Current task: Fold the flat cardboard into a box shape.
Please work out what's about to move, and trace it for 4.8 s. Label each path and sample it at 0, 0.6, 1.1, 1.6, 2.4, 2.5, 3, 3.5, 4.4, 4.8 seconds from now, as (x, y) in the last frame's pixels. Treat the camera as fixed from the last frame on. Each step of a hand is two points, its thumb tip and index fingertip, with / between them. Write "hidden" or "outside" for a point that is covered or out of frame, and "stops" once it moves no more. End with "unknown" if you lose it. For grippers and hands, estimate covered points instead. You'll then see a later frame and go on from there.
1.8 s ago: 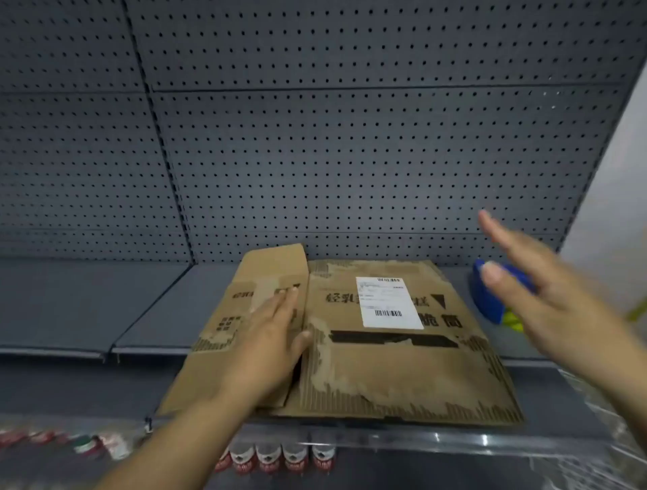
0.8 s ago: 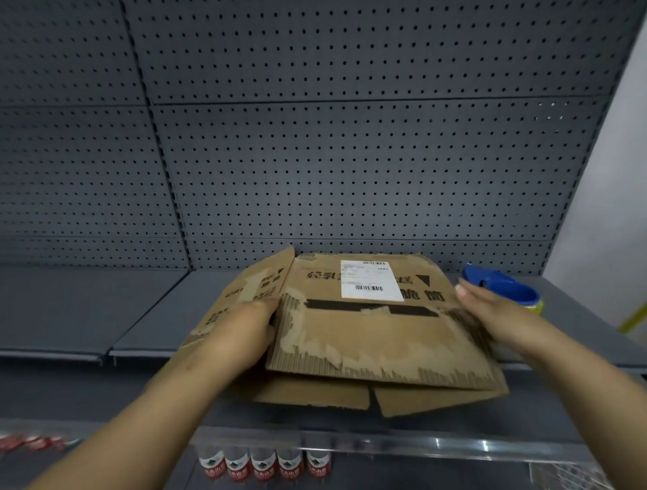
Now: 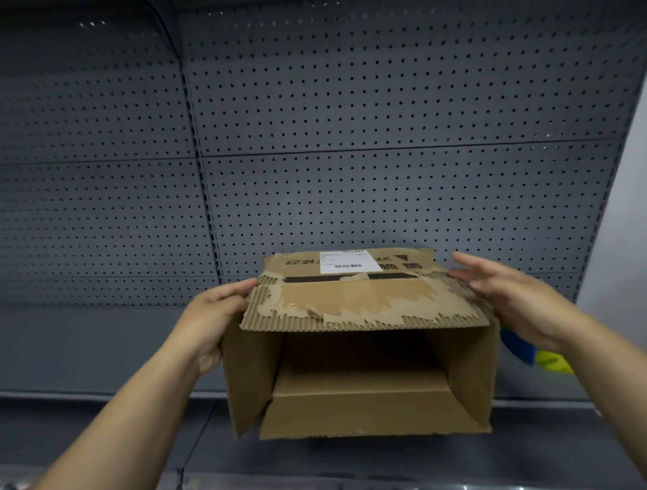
brown cardboard box: (361, 343) (359, 340) (360, 324) (357, 320) (354, 320) (353, 319) (352, 328) (348, 320) (345, 319) (353, 319)
left hand: (252, 303)/(266, 283) (249, 296)/(258, 277) (263, 289)/(269, 279) (251, 283)/(272, 273) (371, 417)/(362, 406) (384, 396)/(373, 372) (410, 372)/(375, 401) (384, 374)/(376, 372) (315, 295)/(315, 292) (347, 361)/(340, 365)
right hand: (464, 283)/(446, 252) (457, 279)/(441, 269) (463, 240)/(453, 245) (461, 242)/(451, 248) (452, 238)/(443, 242) (451, 238)/(440, 242) (445, 235)/(437, 241) (437, 237)/(429, 244) (443, 245)/(422, 250) (417, 294)/(428, 249)

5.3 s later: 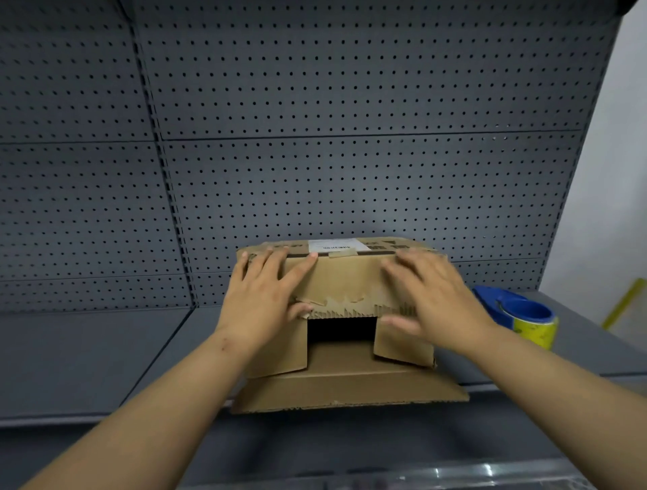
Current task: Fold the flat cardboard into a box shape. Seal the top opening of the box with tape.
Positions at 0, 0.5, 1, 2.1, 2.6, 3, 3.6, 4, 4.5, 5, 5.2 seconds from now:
brown cardboard box: (342, 318) (331, 309) (330, 316) (340, 311) (348, 310) (358, 317) (341, 325) (335, 336) (346, 331) (341, 326) (345, 324)
blue tape dispenser with yellow roll: (518, 316) (518, 316) (518, 316) (518, 316) (522, 308) (509, 310) (573, 308) (470, 449) (395, 273) (369, 266) (378, 263)
left hand: (307, 310)/(305, 257) (300, 311)/(297, 257) (304, 323)/(301, 267) (344, 343)/(337, 285) (345, 340)/(337, 286) (348, 344)/(336, 290) (334, 380)/(328, 304) (308, 403)/(297, 319) (308, 381)/(300, 318) (324, 358)/(308, 299) (326, 355)/(314, 298)
right hand: (381, 321)/(386, 262) (374, 345)/(356, 296) (353, 378)/(346, 292) (453, 260)/(464, 233) (488, 334)/(502, 298) (496, 339)/(497, 296) (456, 327)/(476, 227) (413, 369)/(421, 270) (376, 289)/(382, 218) (370, 304)/(353, 229) (379, 280)/(360, 221)

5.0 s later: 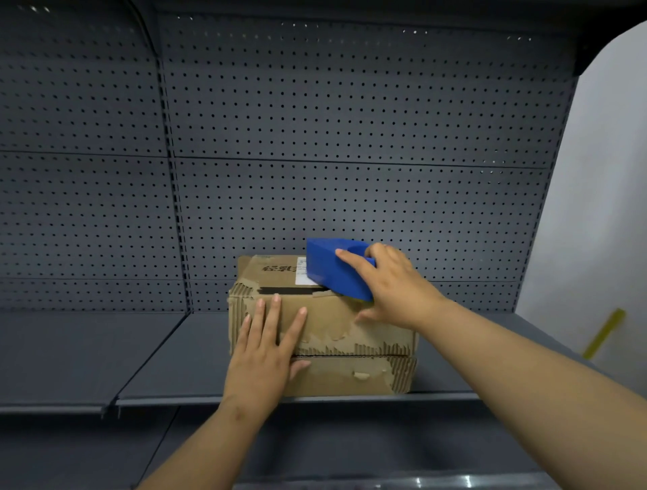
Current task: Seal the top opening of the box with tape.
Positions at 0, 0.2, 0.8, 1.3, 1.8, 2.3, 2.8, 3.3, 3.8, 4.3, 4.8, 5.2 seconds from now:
brown cardboard box: (323, 326) (328, 325) (332, 327) (332, 350) (332, 350) (332, 350) (332, 350) (332, 350) (332, 350) (324, 331) (309, 329) (304, 330)
blue tape dispenser with yellow roll: (344, 267) (350, 265) (356, 267) (344, 288) (345, 324) (343, 359) (469, 400) (487, 428) (434, 382) (396, 358) (374, 356) (367, 353)
left hand: (308, 358)/(297, 303) (310, 355)/(302, 302) (310, 366)/(302, 304) (302, 309)/(281, 279) (268, 262)/(295, 263) (258, 283)/(274, 283) (193, 302)/(202, 309) (260, 378)/(261, 371) (274, 364)/(269, 357) (255, 351)/(248, 346) (235, 343)/(229, 338) (228, 344)/(221, 338)
right hand: (351, 309)/(339, 243) (359, 288)/(345, 236) (372, 299)/(353, 250) (373, 316)/(353, 261) (381, 347)/(361, 278) (398, 391)/(365, 295) (512, 449)/(484, 335) outside/(490, 388) (473, 443)/(445, 357) (431, 410)/(406, 334) (405, 410)/(383, 332) (398, 410)/(379, 329)

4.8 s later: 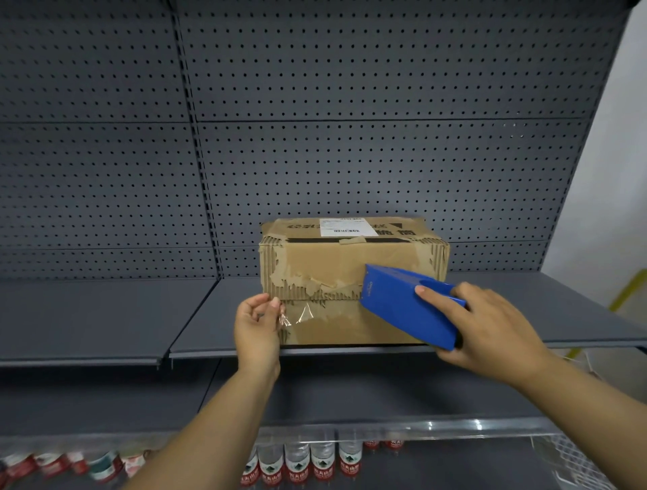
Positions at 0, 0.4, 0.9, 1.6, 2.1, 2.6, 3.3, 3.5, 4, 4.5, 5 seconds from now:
brown cardboard box: (351, 283) (346, 283) (338, 283) (355, 281) (358, 282) (353, 282) (353, 280) (352, 280) (351, 280) (357, 277) (367, 275)
blue tape dispenser with yellow roll: (414, 306) (409, 303) (399, 303) (410, 300) (410, 299) (407, 301) (405, 300) (403, 300) (403, 300) (405, 304) (425, 306)
left hand: (276, 300)/(271, 295) (269, 300)/(263, 295) (263, 297)/(260, 294) (279, 303)/(269, 293) (289, 316)/(270, 288) (287, 307)/(264, 282) (276, 283)/(263, 270) (281, 283)/(256, 271) (283, 281)/(274, 271) (333, 299)/(302, 261) (354, 285)/(358, 252)
right hand: (443, 356)/(422, 284) (437, 356)/(419, 281) (427, 358)/(411, 281) (437, 354)/(423, 276) (439, 355)/(423, 277) (432, 357)/(419, 282) (429, 351)/(418, 279) (429, 349)/(416, 280) (428, 344)/(413, 280) (429, 345)/(411, 289) (465, 346)/(429, 303)

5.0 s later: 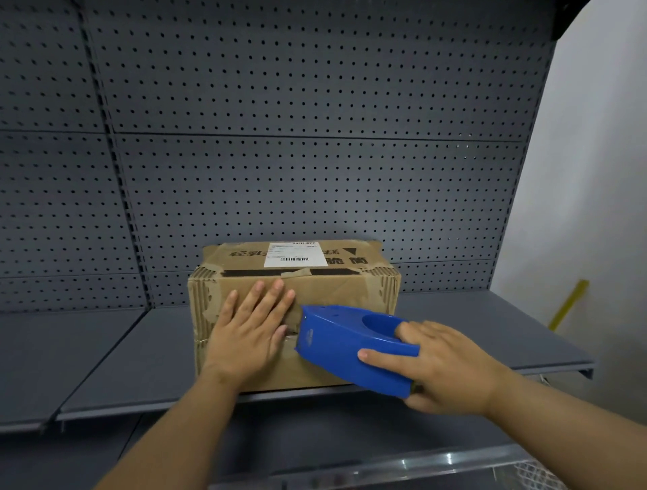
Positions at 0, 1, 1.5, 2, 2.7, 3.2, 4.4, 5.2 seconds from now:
blue tape dispenser with yellow roll: (359, 347) (419, 334) (421, 334) (446, 336) (463, 325) (466, 323) (450, 318) (449, 333)
left hand: (284, 322)/(288, 285) (338, 311)/(340, 270) (348, 315)/(351, 276) (347, 318)/(349, 277) (346, 316)/(350, 276) (345, 316)/(349, 275) (351, 320)/(352, 282) (354, 328)/(355, 292)
right hand: (403, 390)/(361, 345) (446, 374)/(419, 338) (459, 384)/(421, 343) (487, 383)/(448, 335) (503, 354)/(469, 326) (508, 361)/(473, 326) (484, 362)/(445, 326) (492, 374)/(447, 342)

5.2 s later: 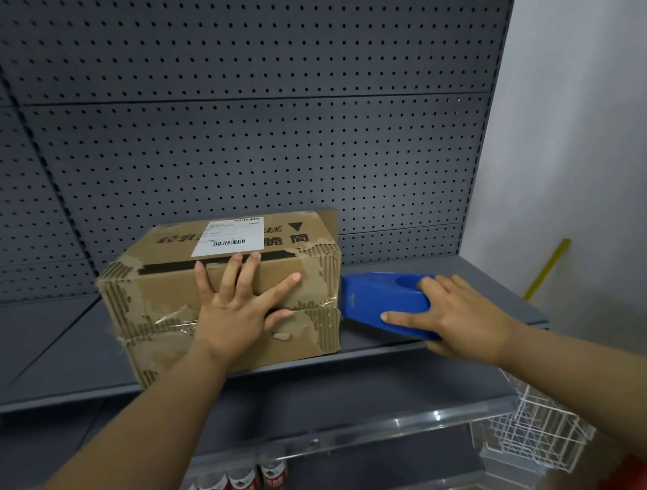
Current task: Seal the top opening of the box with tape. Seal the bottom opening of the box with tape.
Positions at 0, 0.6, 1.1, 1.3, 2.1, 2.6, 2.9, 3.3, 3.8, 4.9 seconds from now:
brown cardboard box: (226, 293) (226, 294) (226, 295) (225, 294) (227, 292) (226, 295) (233, 294) (236, 301) (237, 299) outside
blue tape dispenser with yellow roll: (392, 302) (399, 305) (411, 307) (399, 302) (400, 260) (377, 218) (367, 202) (277, 197) (173, 182) outside
left hand: (294, 303)/(290, 265) (293, 302)/(292, 264) (293, 300)/(292, 263) (294, 301)/(293, 264) (293, 297)/(322, 272) (333, 315)/(327, 304) (333, 328)/(342, 287) (126, 317)/(83, 317) (118, 317)/(140, 315) outside
right hand: (435, 341)/(389, 312) (444, 351)/(394, 315) (458, 338)/(408, 311) (451, 339)/(400, 313) (424, 312)/(399, 268) (384, 260)/(372, 210) (376, 248)/(366, 191) (291, 246)/(277, 184) (179, 231)/(167, 167) (11, 371)/outside

